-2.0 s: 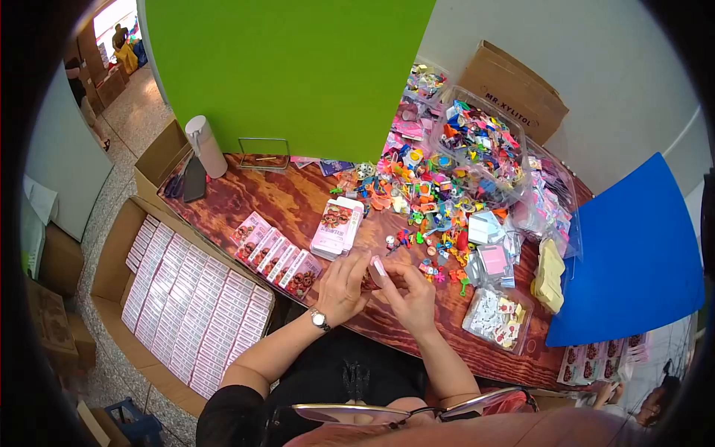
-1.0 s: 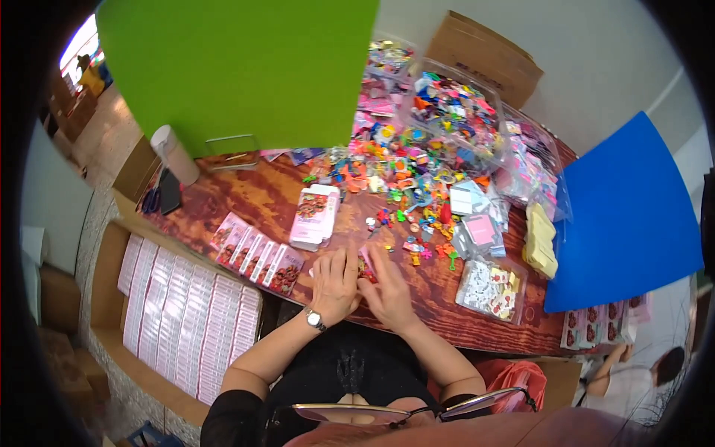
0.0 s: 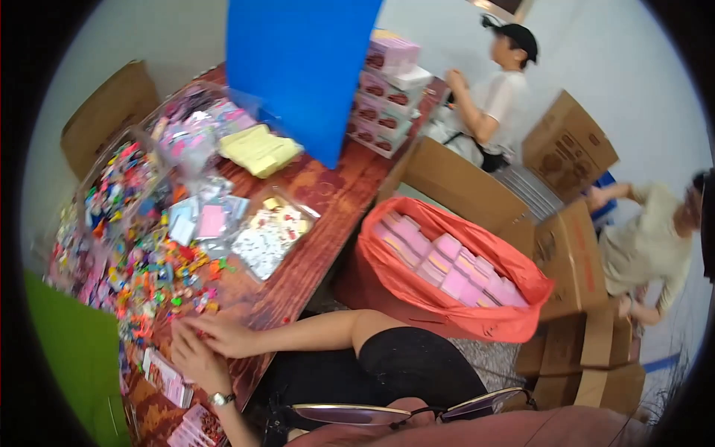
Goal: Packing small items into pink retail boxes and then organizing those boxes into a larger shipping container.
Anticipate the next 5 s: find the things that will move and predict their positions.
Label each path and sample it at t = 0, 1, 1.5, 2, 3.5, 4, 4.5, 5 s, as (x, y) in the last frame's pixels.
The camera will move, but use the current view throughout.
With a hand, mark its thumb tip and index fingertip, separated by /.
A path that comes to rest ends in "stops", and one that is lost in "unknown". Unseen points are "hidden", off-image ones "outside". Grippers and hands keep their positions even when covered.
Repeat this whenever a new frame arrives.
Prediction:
pink retail box: (208, 371) (217, 358) (217, 339) (218, 340) (210, 341) (209, 350) (208, 354) (211, 348)
pink and silver sachet: (212, 221) (212, 221) (230, 212) (234, 211) (176, 342) (182, 360) (185, 365) hidden
left hand: (202, 336)/(175, 318) (243, 351)/(198, 347) (238, 339)/(202, 338) (239, 341)/(205, 344) (229, 343)/(198, 348) (225, 347)/(196, 354) (220, 350)/(192, 357) (230, 354)/(197, 358)
right hand: (205, 341)/(184, 318) (218, 322)/(206, 309) (235, 213)/(246, 192) (246, 201)/(247, 188) (190, 309)/(180, 313) (198, 326)/(186, 336) (196, 336)/(182, 348) (199, 331)/(185, 331)

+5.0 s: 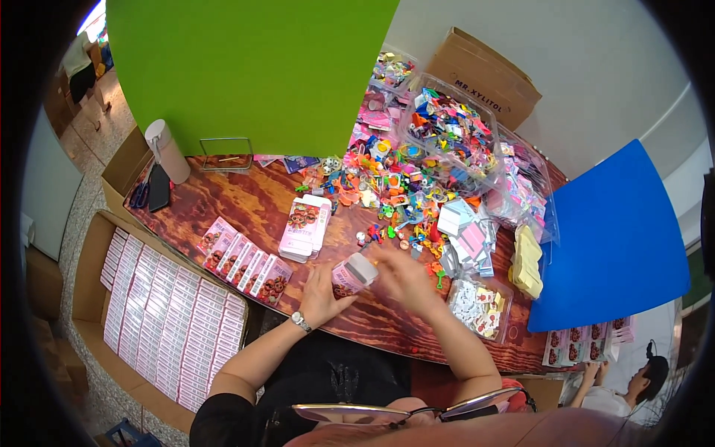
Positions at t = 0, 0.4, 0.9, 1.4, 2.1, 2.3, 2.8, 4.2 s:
right hand: (381, 269)/(377, 254) (418, 217)/(425, 211) (390, 216)/(390, 208) (356, 204)/(360, 201) (397, 183)/(395, 175) (385, 195)/(381, 189) (358, 218)/(363, 210) (433, 258)/(431, 238)

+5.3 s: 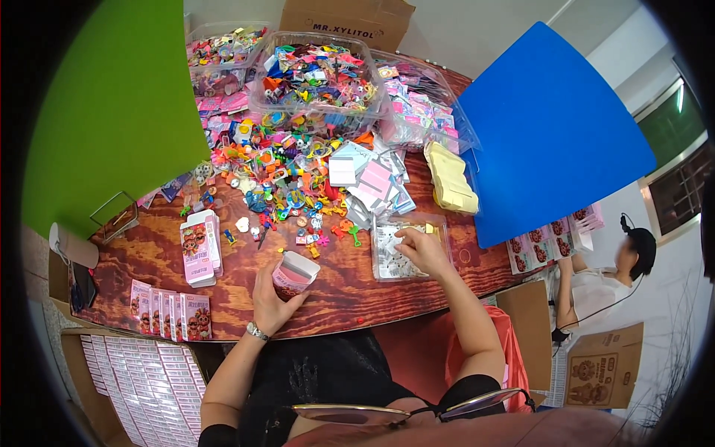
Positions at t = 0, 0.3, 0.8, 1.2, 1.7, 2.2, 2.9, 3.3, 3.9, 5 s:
pink retail box: (294, 276) (294, 275) (293, 275) (293, 275) hidden hidden (294, 274) (285, 271) (288, 280) (279, 283)
small cartoon charm: hidden hidden hidden hidden (421, 259) (422, 260) (291, 260) hidden hidden hidden
right hand: (398, 247)/(399, 237) (405, 237)/(404, 231) (431, 256)/(428, 250) (425, 265)/(424, 258) (423, 265)/(424, 258) (423, 266)/(426, 260) (304, 268)/(302, 257) (300, 281)/(298, 263) (300, 274)/(297, 261) (297, 280)/(283, 267)

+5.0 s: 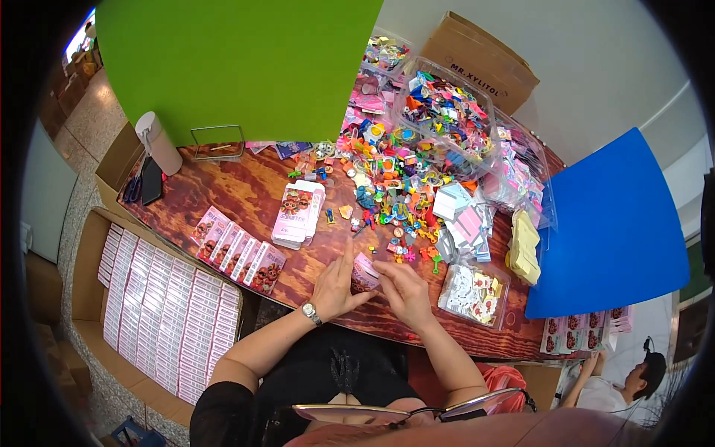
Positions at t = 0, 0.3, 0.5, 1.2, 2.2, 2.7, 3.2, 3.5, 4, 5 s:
pink retail box: (364, 275) (364, 277) (366, 276) (360, 277) (267, 256) (268, 270) stops
pink retail box: (296, 212) (296, 212) (296, 212) (296, 212) (298, 213) (317, 225) (338, 245) (351, 259) (348, 261) (346, 269)
left hand: (372, 294)/(350, 238) (371, 295)/(344, 239) (371, 293)/(343, 238) (367, 295)/(337, 238) (276, 274)/(278, 253) (329, 259)/(280, 215) (354, 269)/(325, 231) (360, 276)/(343, 239) (354, 276)/(350, 248) (345, 288)/(338, 240)
right hand: (383, 278)/(377, 262) (383, 282)/(385, 255) (380, 287)/(386, 254) (374, 284)/(377, 256) (308, 246)/(302, 226) (344, 280)/(338, 270) (360, 299)/(352, 292) (359, 275)/(362, 259) (369, 260)/(366, 251) (360, 281)/(359, 264)

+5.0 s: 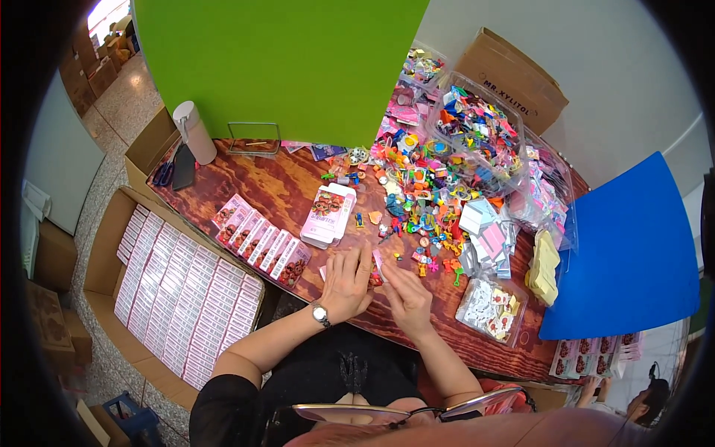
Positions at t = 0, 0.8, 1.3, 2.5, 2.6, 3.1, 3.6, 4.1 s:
pink retail box: (371, 272) (375, 278) (370, 284) (358, 266) (361, 268) (366, 256) stops
white and silver sachet: (471, 220) (471, 220) (471, 220) (474, 212) (474, 211) (466, 202) (383, 244) (371, 248)
left hand: (367, 290)/(366, 243) (369, 291)/(371, 250) (379, 306)/(365, 246) (367, 289)/(352, 249) (369, 290)/(353, 249) (376, 281)/(356, 243) (376, 278)/(354, 255) (375, 276)/(355, 253)
right hand: (383, 284)/(384, 267) (380, 290)/(394, 261) (387, 274)/(381, 262) (444, 206)/(456, 194) (460, 215)/(479, 194) (481, 203)/(480, 199) (411, 249)/(409, 240) (380, 271)/(375, 253)

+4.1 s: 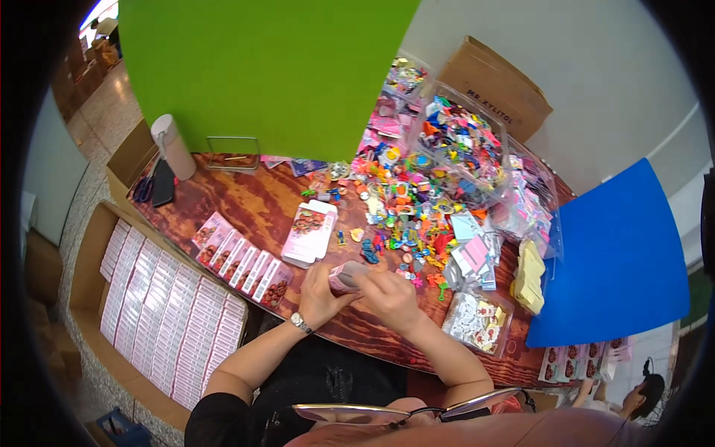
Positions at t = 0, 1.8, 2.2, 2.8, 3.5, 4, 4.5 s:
small round pink toy: hidden (419, 198) (496, 87) hidden hidden hidden hidden
small clear plastic trinket: hidden hidden hidden hidden hidden (422, 222) (408, 229)
left hand: (360, 294)/(339, 272) (355, 301)/(336, 270) (353, 300)/(335, 271) (353, 301)/(337, 272) (352, 299)/(334, 271) (353, 300)/(336, 271) (360, 289)/(338, 258)
right hand: (365, 291)/(359, 274) (421, 201)/(421, 205) (499, 105)/(505, 105) (453, 204)/(453, 199) (448, 212)/(447, 208) (424, 223)/(434, 219) (415, 230)/(415, 225)

